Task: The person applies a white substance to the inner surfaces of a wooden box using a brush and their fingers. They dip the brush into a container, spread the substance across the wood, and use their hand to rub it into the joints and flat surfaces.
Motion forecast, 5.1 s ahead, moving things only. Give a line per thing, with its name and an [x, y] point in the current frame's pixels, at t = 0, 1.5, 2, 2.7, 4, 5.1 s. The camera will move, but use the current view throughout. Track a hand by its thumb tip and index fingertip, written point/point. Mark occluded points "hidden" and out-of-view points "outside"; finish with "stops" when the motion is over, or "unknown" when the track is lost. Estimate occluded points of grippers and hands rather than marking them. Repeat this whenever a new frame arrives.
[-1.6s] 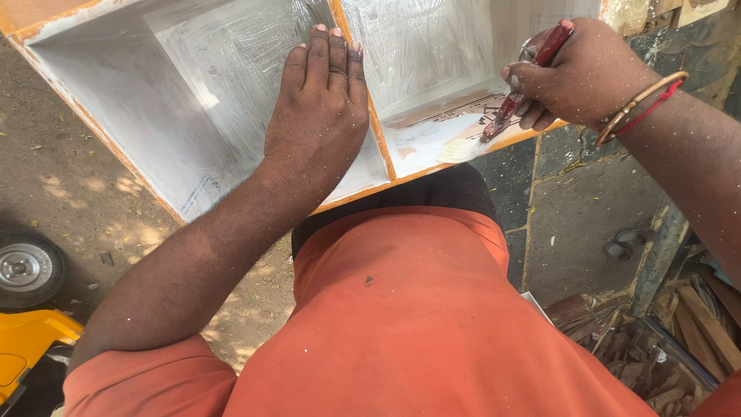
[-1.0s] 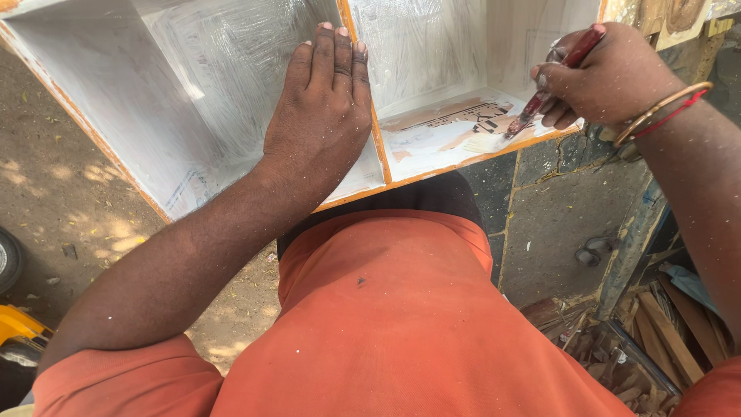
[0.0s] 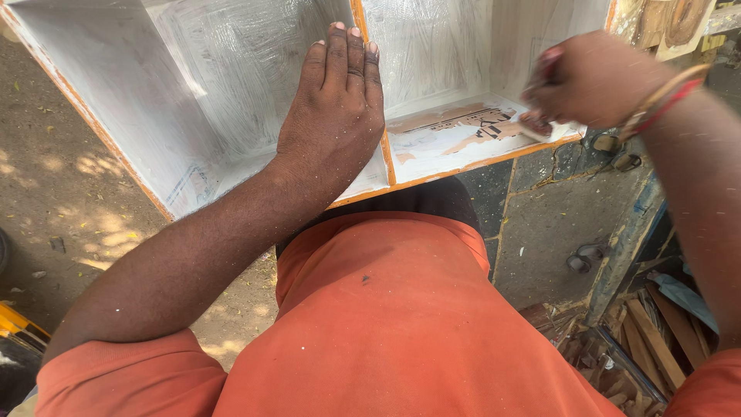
red-handled paintbrush: [540, 108] [611, 107] [598, 107] [597, 101] [446, 111] [458, 96]
left hand: [353, 100]/[365, 55] [349, 103]/[365, 57] [349, 105]/[366, 57] [345, 107]/[365, 56] [339, 115]/[369, 53] [351, 112]/[378, 57]
right hand: [530, 89]/[544, 95] [611, 88]/[607, 96] [599, 87]/[604, 88] [592, 75]/[600, 74] [450, 94]/[452, 95] [456, 98]/[471, 102]

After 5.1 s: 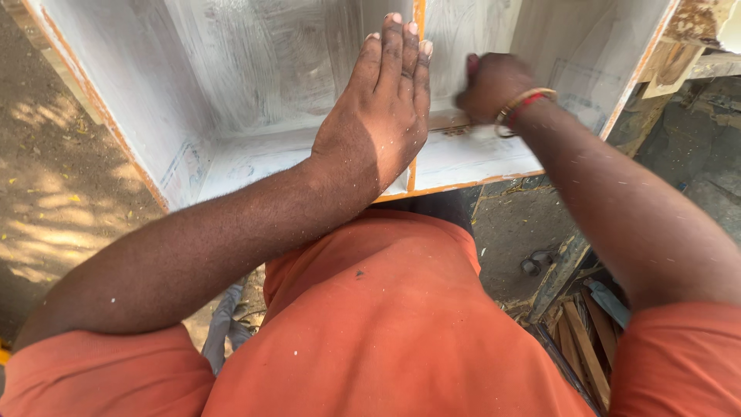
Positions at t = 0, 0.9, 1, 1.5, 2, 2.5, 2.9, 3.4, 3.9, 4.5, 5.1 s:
red-handled paintbrush: [470, 95] [488, 83] [509, 73] [490, 77] [432, 86] [399, 80] [465, 153] [424, 82] [419, 83] outside [471, 53]
left hand: [378, 100]/[419, 46] [390, 106]/[423, 47] [392, 104]/[426, 48] [392, 112]/[427, 55] [391, 113]/[422, 58] [394, 118]/[423, 68] [385, 110]/[418, 63] [392, 114]/[420, 66] [387, 125]/[413, 65] [387, 119]/[415, 65] [389, 124]/[418, 70]
right hand: [468, 97]/[482, 103] [476, 79]/[487, 74] [498, 72]/[507, 52] [474, 83]/[482, 61] [428, 65]/[433, 78] [398, 92]/[405, 95] [462, 166]/[457, 163] [427, 82]/[435, 88] [409, 87]/[414, 93] [489, 19]/[502, 11] [476, 69]/[472, 72]

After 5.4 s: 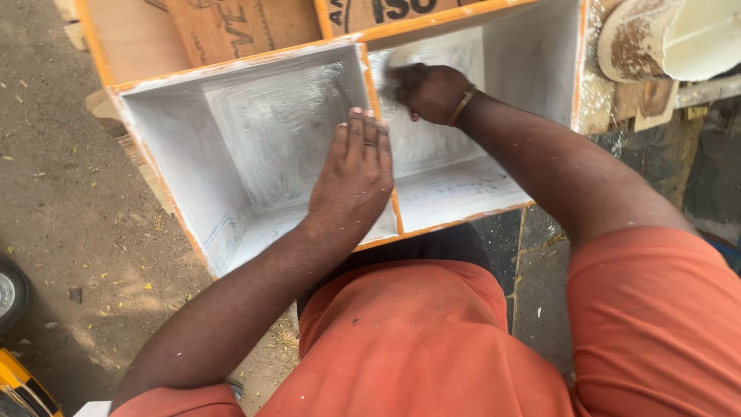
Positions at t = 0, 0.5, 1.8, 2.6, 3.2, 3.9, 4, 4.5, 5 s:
red-handled paintbrush: [398, 79] [405, 160] hidden [671, 75] outside [733, 128] outside [705, 107] [667, 101]
left hand: [367, 164]/[380, 124] [368, 155]/[379, 115] [373, 179]/[374, 130] [317, 237]/[286, 227] [284, 246]/[233, 228] [294, 254]/[241, 229] [306, 242]/[255, 213] [330, 220]/[286, 185] [321, 217]/[273, 176]
right hand: [409, 109]/[404, 97] [409, 159]/[400, 163] unknown

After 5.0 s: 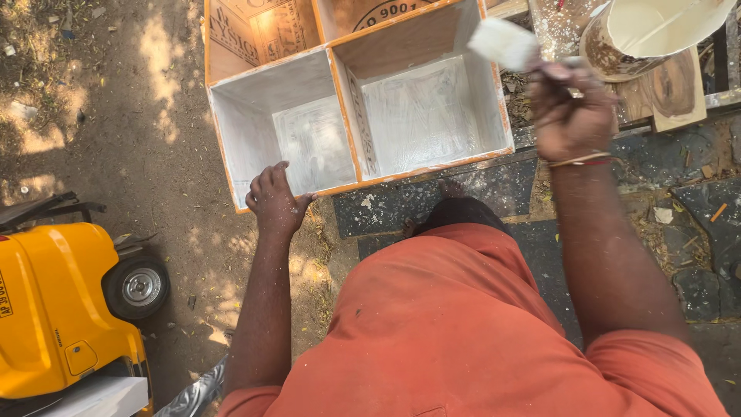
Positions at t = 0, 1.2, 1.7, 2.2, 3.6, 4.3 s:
red-handled paintbrush: [544, 67] [377, 88] [389, 90] [387, 132] [393, 113] [381, 168]
left hand: [317, 199]/[283, 165] [319, 207]/[285, 175] [316, 211]/[281, 181] [315, 215]/[283, 185] [314, 218]/[285, 191] [313, 217]/[284, 191]
right hand: [580, 69]/[577, 69] [394, 80]/[389, 81] [398, 81]/[400, 88] [384, 111]/[399, 118] [394, 111]/[393, 111] [377, 145]/[386, 147]

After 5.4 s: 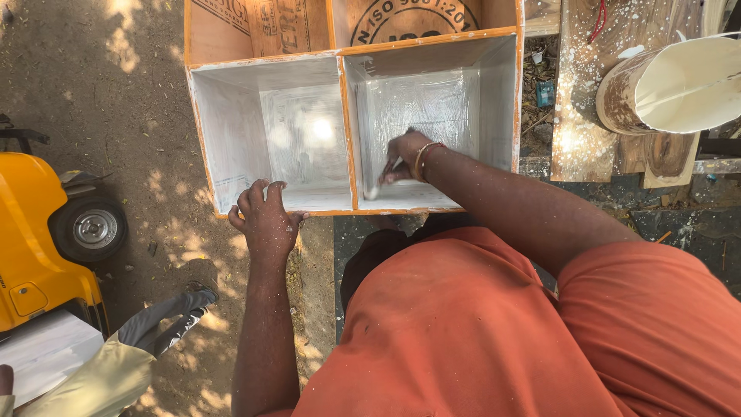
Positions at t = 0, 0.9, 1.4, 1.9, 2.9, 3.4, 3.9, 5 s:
red-handled paintbrush: [391, 170] [401, 84] [382, 123] [377, 163] [419, 72] [388, 83] [419, 66] [414, 59]
left hand: [306, 219]/[280, 188] [301, 218]/[277, 191] [255, 250]/[198, 216] [213, 208]/[143, 177] [303, 209]/[261, 170] [304, 127]/[284, 82] [297, 62]/[299, 30] [299, 67]/[305, 34]
right hand: [390, 139]/[388, 142] [410, 90]/[403, 90] [394, 109]/[389, 109] [385, 135]/[388, 136] [404, 70]/[410, 67] [409, 74]/[411, 68] [423, 71]/[423, 66] [427, 63]/[428, 59]

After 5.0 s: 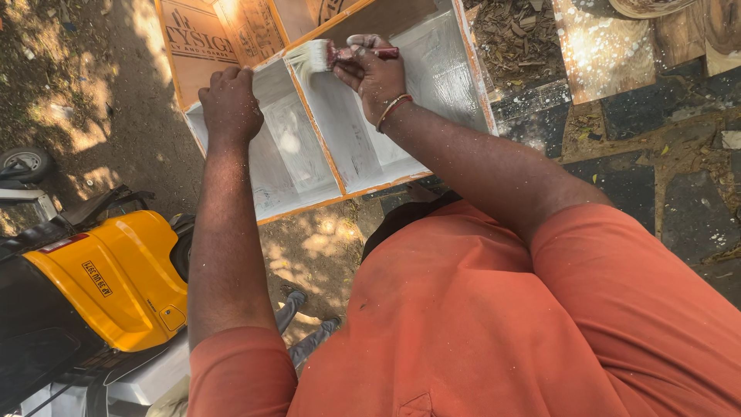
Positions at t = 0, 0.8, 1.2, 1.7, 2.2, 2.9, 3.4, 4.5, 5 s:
red-handled paintbrush: [342, 54] [365, 149] [373, 137] [362, 135] [361, 163] [358, 138] [363, 152] [376, 85] [412, 57]
left hand: [254, 101]/[248, 71] [246, 103]/[245, 81] [241, 105]/[244, 96] [246, 107]/[247, 97] [243, 107]/[244, 100] [232, 111]/[240, 105] [231, 109]/[236, 97] [255, 118]/[243, 109] [247, 114]/[242, 108]
right hand: [356, 53]/[355, 49] [363, 142]/[363, 144] [375, 132]/[374, 134] [371, 125]/[372, 122] [362, 142]/[365, 139] [366, 120]/[359, 123] [362, 139]/[360, 140] [370, 117]/[376, 110] [392, 94]/[403, 85]

